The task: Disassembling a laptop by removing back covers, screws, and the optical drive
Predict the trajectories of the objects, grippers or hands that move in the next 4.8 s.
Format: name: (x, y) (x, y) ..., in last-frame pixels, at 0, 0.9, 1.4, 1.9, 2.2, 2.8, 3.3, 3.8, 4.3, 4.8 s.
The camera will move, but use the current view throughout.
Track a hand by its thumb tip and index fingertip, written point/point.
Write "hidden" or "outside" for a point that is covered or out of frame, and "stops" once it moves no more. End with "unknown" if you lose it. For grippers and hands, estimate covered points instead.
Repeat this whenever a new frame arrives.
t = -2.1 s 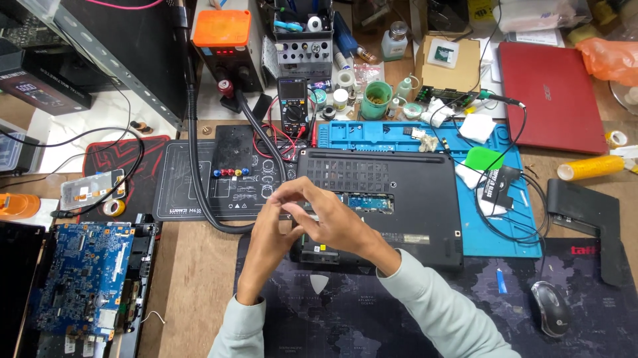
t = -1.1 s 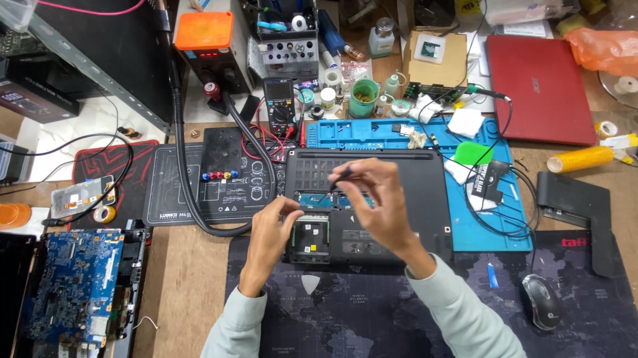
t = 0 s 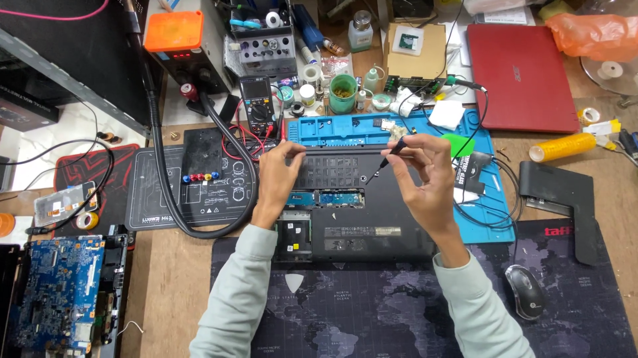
dark blue precision screwdriver: (386, 161) (426, 155) (454, 141) (459, 120) (462, 117) (465, 122) (458, 120) (453, 119) (459, 117) (458, 121)
left hand: (303, 154)/(308, 150) (330, 137)/(326, 136) (390, 157)/(386, 148) (402, 159)/(396, 147) stops
right hand: (391, 157)/(408, 138) (433, 149)/(455, 130) (463, 129)/(488, 109) (464, 108)/(489, 88) (466, 106)/(492, 85) (469, 112)/(496, 92) (460, 110)/(483, 93) (447, 110)/(473, 98) (468, 106)/(482, 97) (452, 109)/(478, 98)

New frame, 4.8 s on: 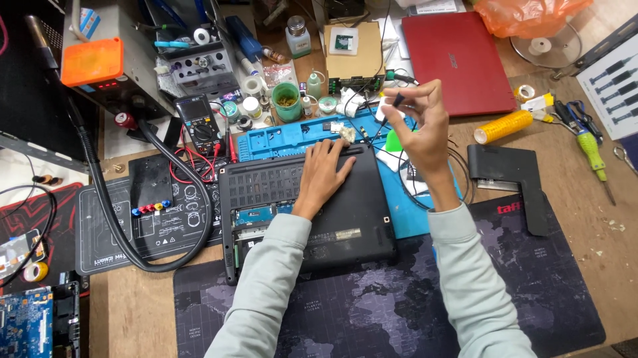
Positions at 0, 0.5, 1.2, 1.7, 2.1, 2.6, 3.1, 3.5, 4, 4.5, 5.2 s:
dark blue precision screwdriver: (388, 117) (383, 120) (380, 121) (379, 121) (382, 121) (385, 116) (380, 121) (382, 119) (379, 122) (372, 123) (378, 124)
right hand: (381, 106)/(402, 93) (386, 103)/(399, 98) (384, 105)/(395, 99) (370, 111)/(388, 101) (380, 108)/(397, 96) (385, 101)/(395, 94) (377, 108)/(395, 98) (385, 103)/(399, 97) (376, 109)/(392, 99) (370, 109)/(378, 99) (380, 111)/(395, 102)

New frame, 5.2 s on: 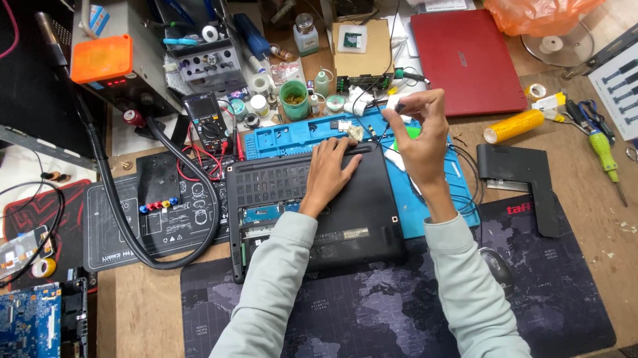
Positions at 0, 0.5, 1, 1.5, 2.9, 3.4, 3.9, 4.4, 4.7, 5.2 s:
dark blue precision screwdriver: (389, 122) (392, 116) (389, 123) (388, 122) (372, 135) (332, 148) (322, 170) (356, 189) stops
black computer mouse: (496, 271) (496, 271) (496, 271) (496, 271) (496, 271) (496, 271) (496, 271) (496, 271) (494, 271) (517, 267)
left hand: (359, 156)/(355, 146) (359, 157)/(354, 146) (358, 157)/(354, 147) (357, 158)/(353, 148) (331, 170)/(336, 165) (260, 140)/(259, 140) (267, 135)/(268, 127) (355, 176)/(351, 167) (423, 223)/(417, 217) (435, 231)/(428, 226)
right hand: (390, 109)/(407, 100) (395, 102)/(402, 94) (391, 109)/(405, 102) (386, 111)/(402, 99) (395, 121)/(427, 100) (338, 153)/(336, 143) (327, 174)/(320, 160) (405, 229)/(405, 213) (475, 271)/(486, 253) (502, 265)/(520, 251)

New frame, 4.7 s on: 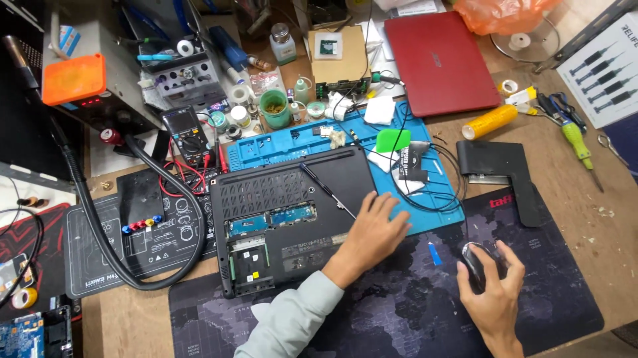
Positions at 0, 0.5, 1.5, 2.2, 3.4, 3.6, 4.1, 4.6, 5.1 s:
dark blue precision screwdriver: (328, 192) (328, 192) (328, 192) (328, 192) (304, 194) (302, 201) (315, 189) (309, 198) (306, 208)
black computer mouse: (480, 266) (503, 260) (501, 238) (493, 250) stops
left hand: (408, 224)/(402, 218) (420, 231)/(413, 227) (442, 239)/(437, 234) (441, 241)/(436, 235) (343, 213)/(352, 210) (345, 210)/(353, 206) (336, 222)/(346, 208) (337, 211)/(340, 211) (340, 214)/(342, 212)
right hand: (462, 267)/(471, 249) (488, 259)/(503, 245) (486, 239)/(516, 216) (473, 256)/(510, 226) (363, 221)/(361, 204) (368, 225)/(366, 205) (364, 226)/(360, 212) (367, 228)/(356, 218) (370, 227)/(359, 218)

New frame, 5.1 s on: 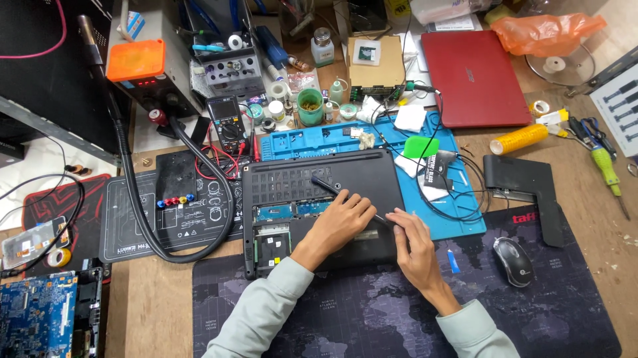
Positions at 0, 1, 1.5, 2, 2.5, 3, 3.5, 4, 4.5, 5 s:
black laptop: (323, 213) (323, 213) (323, 213) (323, 213) (326, 209) (324, 205) (338, 198) (352, 228) (353, 238) (353, 242)
dark blue precision screwdriver: (344, 197) (373, 242) (351, 246) (352, 248) (355, 252) (361, 263) (413, 235) (444, 189) (401, 174) (387, 185)
left hand: (366, 212)/(368, 211) (378, 216)/(374, 211) (317, 166)/(318, 166) (322, 163)/(314, 154) (328, 159)/(314, 156) (334, 164)/(309, 152) (283, 157)/(265, 166) (298, 264)/(290, 236) (303, 262)/(308, 255) (305, 256)/(293, 276)
right hand: (396, 227)/(386, 217) (375, 244)/(371, 244) (362, 269)/(352, 279) (359, 270)/(349, 276) (359, 273)/(345, 279) (358, 283)/(346, 287) (403, 253)/(388, 254) (443, 193)/(433, 199) (405, 179)/(396, 182) (390, 192)/(387, 193)

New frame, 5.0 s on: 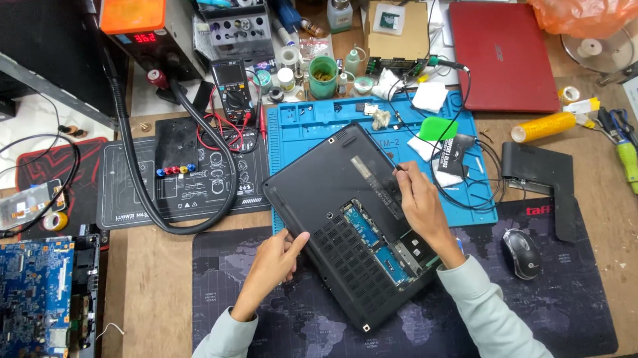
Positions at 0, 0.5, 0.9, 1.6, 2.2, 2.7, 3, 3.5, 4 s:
dark blue precision screwdriver: (398, 167) (392, 163) (426, 149) (261, 170) (248, 170) (263, 183) (233, 184) (354, 117) (398, 121)
left hand: (307, 235)/(293, 254) (290, 215)/(286, 226) (313, 198)/(309, 197) (279, 194)/(262, 182) (276, 193)/(263, 182) (279, 192)/(266, 182) stops
right hand: (399, 174)/(396, 176) (391, 167)/(384, 151) (435, 139)/(473, 109) (263, 162)/(266, 148) (240, 168)/(246, 151) (264, 180)/(263, 171) (225, 188)/(216, 173) (363, 108)/(380, 91) (406, 109)/(420, 90)

